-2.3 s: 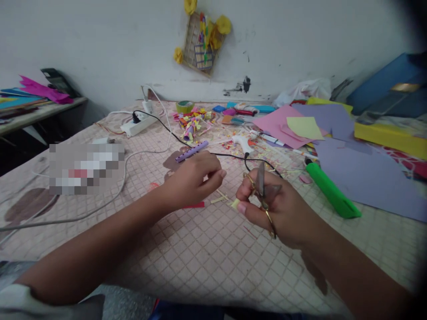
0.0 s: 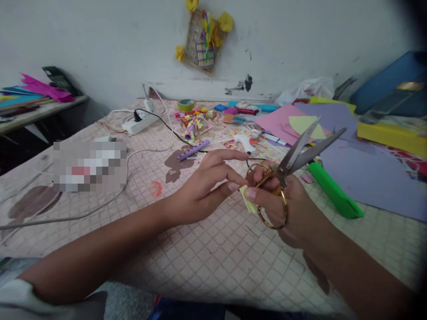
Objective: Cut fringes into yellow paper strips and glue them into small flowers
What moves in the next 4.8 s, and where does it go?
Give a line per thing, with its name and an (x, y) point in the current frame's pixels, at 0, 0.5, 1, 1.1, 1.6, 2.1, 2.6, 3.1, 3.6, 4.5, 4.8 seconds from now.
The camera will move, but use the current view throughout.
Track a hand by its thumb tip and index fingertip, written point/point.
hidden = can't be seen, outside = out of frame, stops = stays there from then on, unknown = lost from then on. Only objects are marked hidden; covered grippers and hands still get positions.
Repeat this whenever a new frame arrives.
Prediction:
gold-handled scissors: (280, 174) (280, 168) (273, 178) (278, 174) (284, 172) (288, 168) (275, 167) (235, 183) (237, 180) (270, 167) (269, 169)
folded yellow paper strip: (248, 198) (245, 186) (241, 197) (243, 200) (249, 189) (251, 189) (243, 192) (228, 190) (230, 188) (235, 184) (236, 182)
left hand: (237, 187)/(244, 188) (251, 205)/(236, 190) (244, 208)/(245, 203) (248, 217)/(249, 204) (245, 221)/(258, 205) (243, 222)/(254, 205) (227, 192)/(238, 188) (205, 153)/(208, 156) (206, 153)/(209, 157) (235, 183)/(234, 195) (235, 192)/(233, 196)
right hand: (243, 190)/(255, 184) (246, 180)/(259, 177) (240, 190)/(254, 179) (242, 188)/(257, 178) (249, 182)/(266, 174) (252, 179)/(269, 175) (243, 184)/(257, 177) (240, 186)/(240, 185) (244, 182)/(244, 181) (240, 176)/(254, 173) (239, 180)/(254, 175)

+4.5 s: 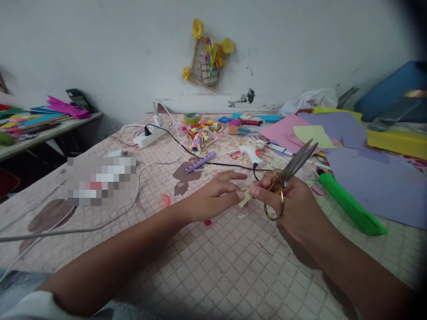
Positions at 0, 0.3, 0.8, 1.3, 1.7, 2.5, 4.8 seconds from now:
left hand: (245, 198)/(244, 210) (246, 206)/(243, 210) (246, 201)/(244, 212) (245, 194)/(246, 206) (247, 209)/(242, 210) (247, 208)/(244, 185) (283, 275)/(281, 235)
right hand: (249, 190)/(264, 187) (249, 195)/(264, 189) stops

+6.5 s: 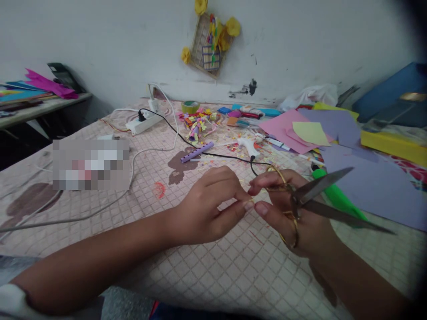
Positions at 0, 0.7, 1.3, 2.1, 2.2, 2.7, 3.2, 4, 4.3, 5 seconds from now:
gold-handled scissors: (296, 199) (295, 224) (320, 190) (269, 188) (260, 202) (256, 197) (255, 200) (251, 197) stops
folded yellow paper strip: (250, 202) (251, 201) (252, 191) (241, 177) (241, 176) (240, 177) (239, 182) (236, 180) stops
left hand: (254, 208)/(250, 210) (245, 204)/(247, 206) (261, 217)/(256, 190) (243, 187)/(233, 198) (239, 182)/(230, 196) (240, 185)/(229, 199) (237, 187)/(228, 201) (235, 184)/(227, 198) stops
right hand: (254, 204)/(260, 189) (256, 205)/(261, 195) (266, 191)/(280, 186) (251, 200)/(252, 199) (243, 213)/(248, 209) (241, 212)/(249, 214) (237, 211)/(247, 212) (236, 210)/(250, 213) (235, 210)/(247, 212) (235, 211)/(245, 212)

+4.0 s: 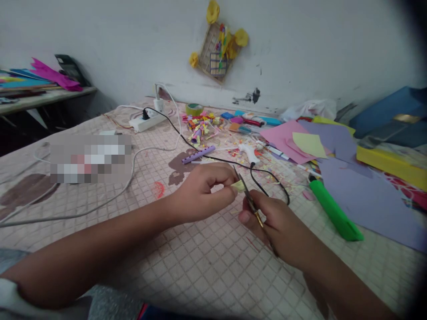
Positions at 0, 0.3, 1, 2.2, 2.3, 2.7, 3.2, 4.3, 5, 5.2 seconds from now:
right hand: (235, 215)/(248, 219) (234, 215)/(246, 218) (234, 216)/(243, 217) (235, 214)/(244, 216) (235, 215)/(244, 217) (237, 217)/(246, 219) (241, 212)/(239, 215) (240, 212)/(243, 215) stops

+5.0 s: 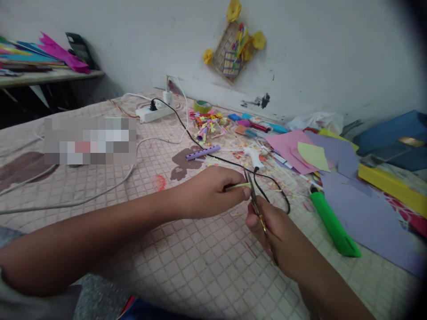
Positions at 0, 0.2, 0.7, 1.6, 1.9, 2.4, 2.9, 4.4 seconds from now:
gold-handled scissors: (256, 204) (256, 204) (256, 206) (256, 205) (256, 207) (256, 208) (266, 199) (275, 197)
folded yellow paper strip: (240, 186) (240, 186) (241, 187) (241, 189) (241, 190) (241, 191) (242, 189) (251, 178)
left hand: (249, 192)/(240, 204) (250, 193)/(240, 205) (250, 195)/(238, 208) (250, 197)/(239, 209) (250, 197)/(240, 210) (249, 199)/(240, 211) (254, 198)/(239, 210) (254, 186)/(250, 194)
right hand: (244, 215)/(245, 219) (243, 216)/(245, 217) (242, 217)/(245, 218) (244, 216)/(245, 219) (245, 216)/(246, 220) (242, 218)/(247, 221) (254, 209)/(257, 220) (251, 202)/(249, 212)

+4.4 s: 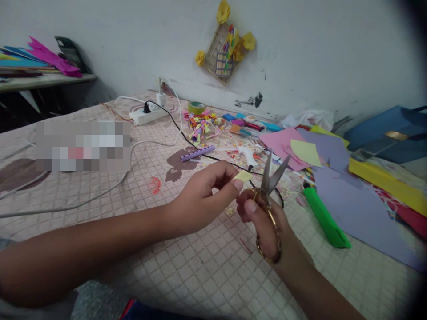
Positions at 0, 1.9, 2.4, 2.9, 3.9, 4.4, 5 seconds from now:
gold-handled scissors: (264, 194) (242, 195) (242, 196) (243, 198) (274, 186) (276, 187) (279, 187)
folded yellow paper strip: (242, 177) (233, 178) (234, 179) (197, 265) (205, 272) (208, 275) (210, 276)
left hand: (244, 184)/(240, 192) (236, 177)/(234, 184) (238, 179)/(232, 187) (235, 171)/(235, 175) (202, 278)/(215, 266) (204, 277)/(216, 279) (212, 269)/(211, 269)
right hand: (242, 200)/(241, 210) (223, 211)/(224, 210) (224, 209)/(224, 210) (226, 206)/(230, 212) (246, 192)/(256, 197) (247, 192)/(258, 198) (250, 191)/(261, 196)

